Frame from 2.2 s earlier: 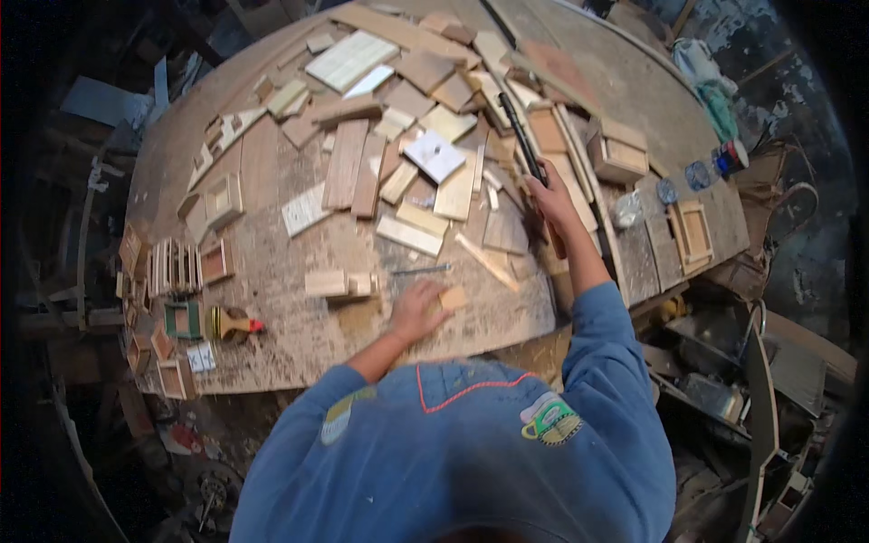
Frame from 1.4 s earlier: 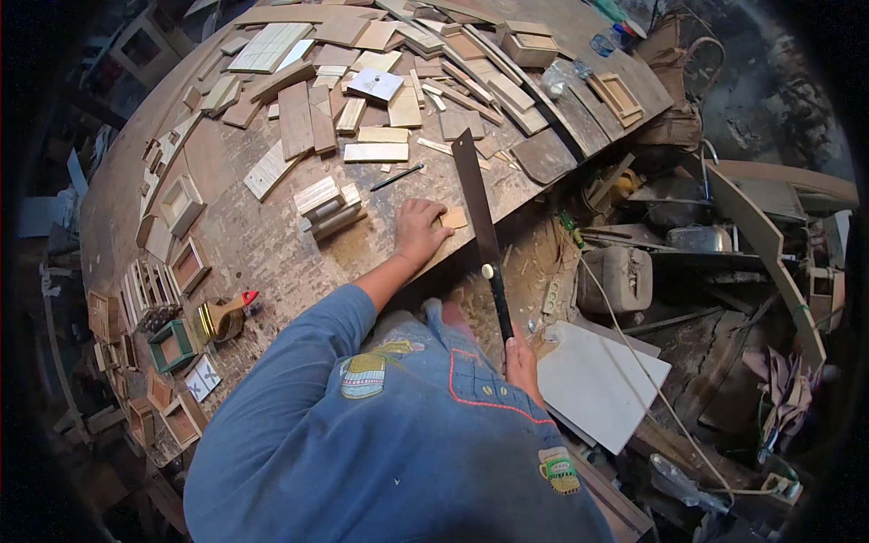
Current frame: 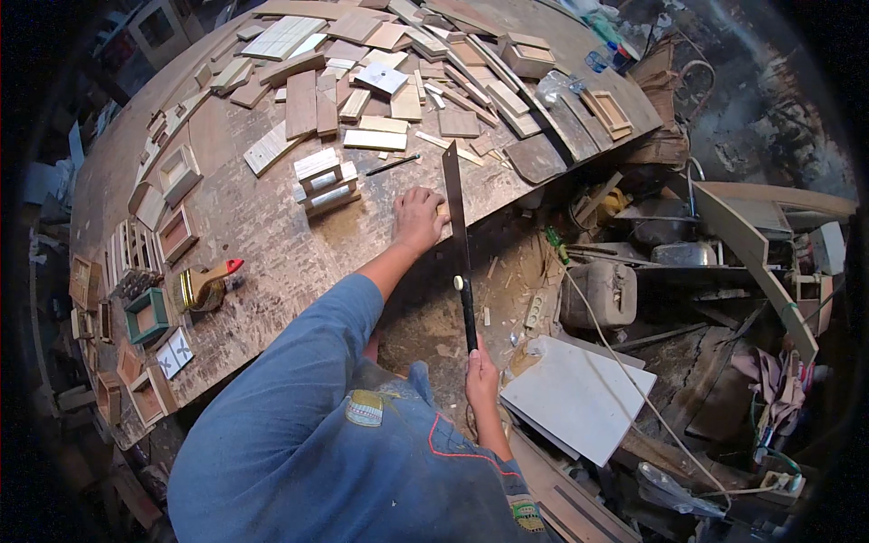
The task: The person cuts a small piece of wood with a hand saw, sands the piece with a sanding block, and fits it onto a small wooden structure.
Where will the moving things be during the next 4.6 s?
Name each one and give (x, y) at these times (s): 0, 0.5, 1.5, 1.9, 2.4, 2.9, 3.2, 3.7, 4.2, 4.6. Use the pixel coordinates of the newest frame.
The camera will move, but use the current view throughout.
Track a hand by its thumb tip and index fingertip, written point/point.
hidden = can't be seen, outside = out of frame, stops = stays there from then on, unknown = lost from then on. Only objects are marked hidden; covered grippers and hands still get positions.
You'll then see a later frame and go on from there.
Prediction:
hand saw with black handle: (462, 258) (463, 264) (454, 261) (451, 263) (456, 256) (456, 258) (457, 256) (457, 255) (452, 231) (453, 220)
right hand: (474, 352)/(479, 334) (476, 368)/(482, 349) (462, 353)/(470, 332) (460, 357)/(468, 336) (468, 353)/(476, 334) (468, 352)/(481, 329) (470, 353)/(478, 328) (468, 347)/(477, 322) (464, 327)/(476, 300) (461, 314)/(473, 287)

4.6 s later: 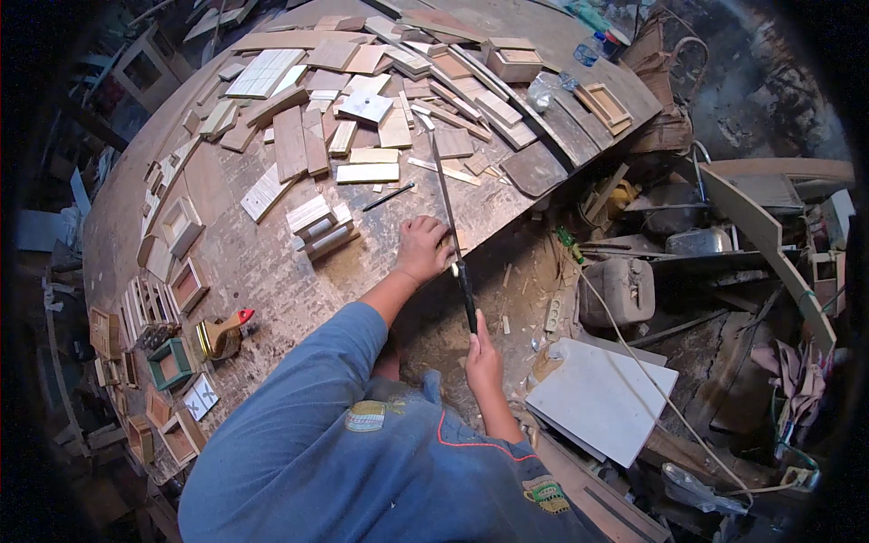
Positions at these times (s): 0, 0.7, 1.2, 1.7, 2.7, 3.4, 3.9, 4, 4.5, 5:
hand saw with black handle: (456, 244) (458, 251) (458, 247) (460, 265) (509, 284) (476, 306) (471, 309) (470, 309) (470, 310) (463, 285)
left hand: (451, 250)/(448, 231) (450, 248)/(447, 230) (451, 250)/(447, 232) (450, 251)/(448, 234) (446, 239)/(476, 234) (440, 233)/(435, 221) (442, 241)/(437, 226) (442, 242)/(439, 228) (438, 245)/(437, 234) (443, 246)/(439, 235)
right hand: (473, 338)/(483, 309) (471, 349)/(479, 324) (473, 345)/(479, 318) (471, 359)/(481, 332) (507, 379)/(517, 356) (489, 398)/(496, 376) (494, 399)/(498, 378) (494, 400)/(499, 379) (503, 401)/(507, 379) (489, 373)/(493, 350)

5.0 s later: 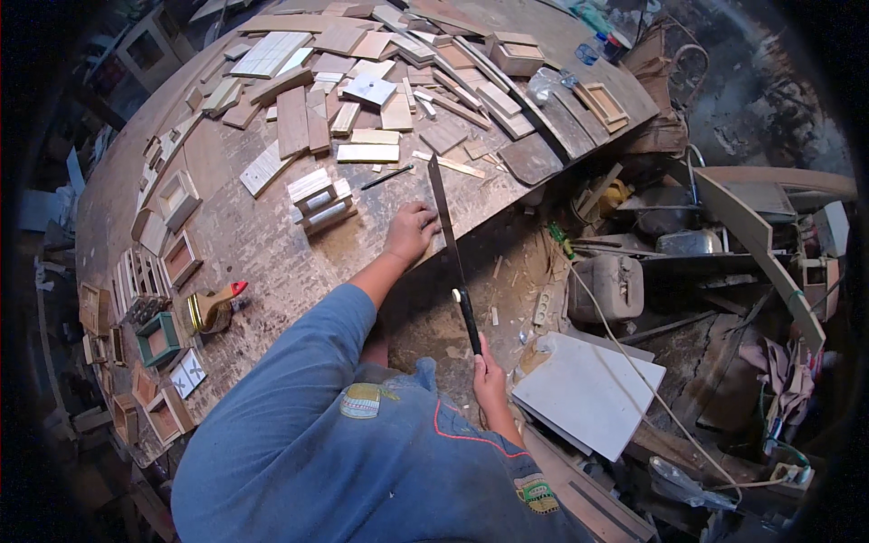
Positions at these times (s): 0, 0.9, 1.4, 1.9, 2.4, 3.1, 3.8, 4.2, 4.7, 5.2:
hand saw with black handle: (455, 267) (443, 225) (443, 224) (444, 230) (447, 244) (445, 238) (452, 264) stops
small light wood piece: (439, 223) (442, 222) (439, 221) (439, 217) (447, 238) (445, 235) (439, 230) (443, 221) stops
left hand: (437, 228)/(433, 216) (436, 230)/(437, 219) (437, 228)/(436, 218) (437, 224)/(436, 214) (440, 248)/(439, 239) (437, 244)/(438, 234) (435, 236)/(436, 228) (435, 230)/(435, 221) stops
right hand: (478, 357)/(483, 334) (463, 318)/(469, 292) (461, 320)/(467, 294) (460, 323)/(469, 296) (461, 338)/(472, 312) (462, 334)/(469, 308) (466, 354)/(476, 329) stops

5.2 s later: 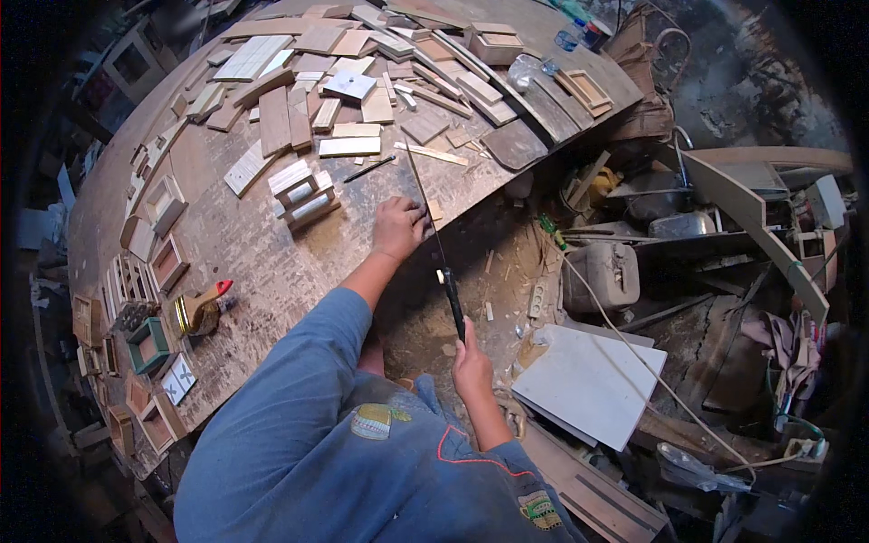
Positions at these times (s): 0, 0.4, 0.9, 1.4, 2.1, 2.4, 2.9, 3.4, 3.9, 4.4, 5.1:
hand saw with black handle: (440, 250) (438, 245) (435, 224) (432, 216) (440, 266) (432, 218) (435, 224) (435, 237) (442, 254) (444, 262) (436, 229)
right hand: (460, 345)/(471, 318) (455, 341)/(466, 313) (451, 326)/(464, 298) (450, 314)/(462, 286) (452, 353)/(463, 328) (447, 315)/(461, 288) (451, 320)/(463, 293) (453, 329)/(466, 303) (457, 342)/(469, 317) (460, 350)/(473, 326) (457, 320)/(468, 295)

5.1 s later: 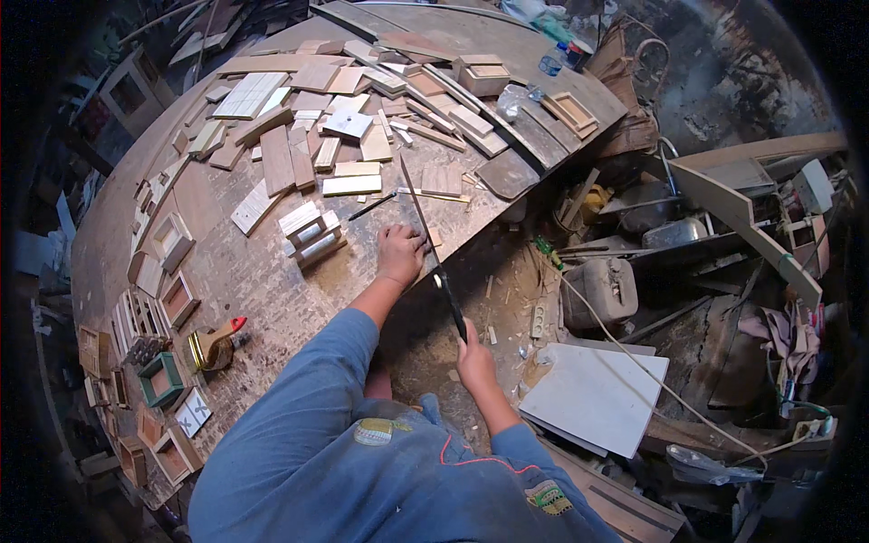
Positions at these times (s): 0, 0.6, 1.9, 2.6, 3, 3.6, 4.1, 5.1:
left hand: (425, 246)/(424, 239) (426, 246)/(423, 238) (422, 244)/(418, 234) (422, 239)/(420, 231) (425, 243)/(421, 235) (423, 243)/(421, 237) (424, 244)/(421, 236) (419, 236)/(413, 222)
right hand: (461, 345)/(470, 320) (458, 329)/(465, 305) (451, 330)/(461, 305) (467, 367)/(476, 341) (468, 354)/(475, 326) (458, 328)/(465, 302) (457, 329)/(464, 302) (466, 352)/(474, 326)

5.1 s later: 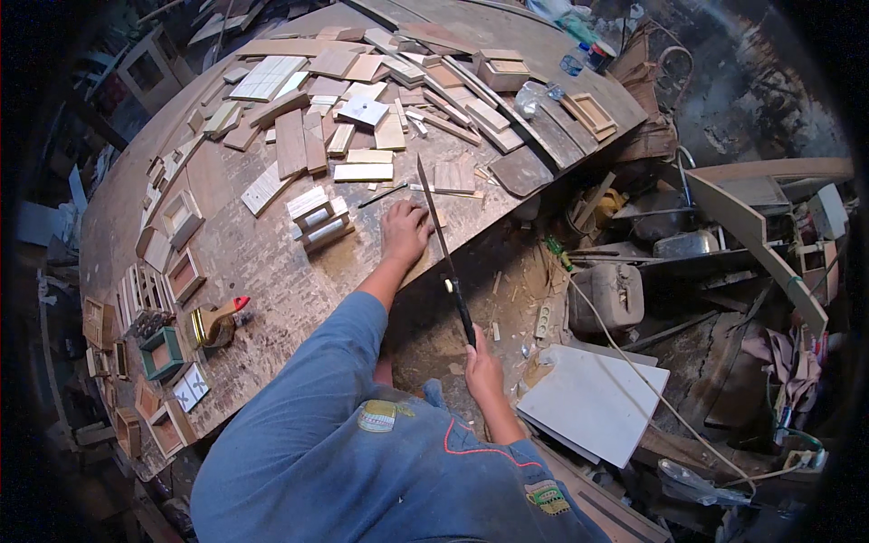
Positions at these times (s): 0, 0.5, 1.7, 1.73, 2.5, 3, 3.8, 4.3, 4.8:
hand saw with black handle: (448, 261) (440, 266) (444, 278) (445, 279) (431, 226) (432, 224) (454, 221) (436, 170) (446, 125)
small light wood piece: (436, 220) (433, 223) (432, 235) (433, 234) (429, 232) (430, 237) (435, 223) (411, 165) (415, 141)
left hand: (431, 228)/(425, 213) (426, 230)/(422, 219) (426, 244)/(421, 231) (425, 245)/(421, 232) (427, 240)/(423, 229) (430, 245)/(425, 229) (434, 231)/(432, 219) (410, 173)/(417, 162) (411, 150)/(409, 149)
right hand: (468, 348)/(478, 323) (459, 347)/(468, 324) (460, 355)/(470, 332) (461, 358)/(471, 335) (450, 312)/(460, 290) (451, 306)/(462, 286) (478, 301)/(480, 282) (487, 234)/(477, 221) (503, 176)/(494, 164)

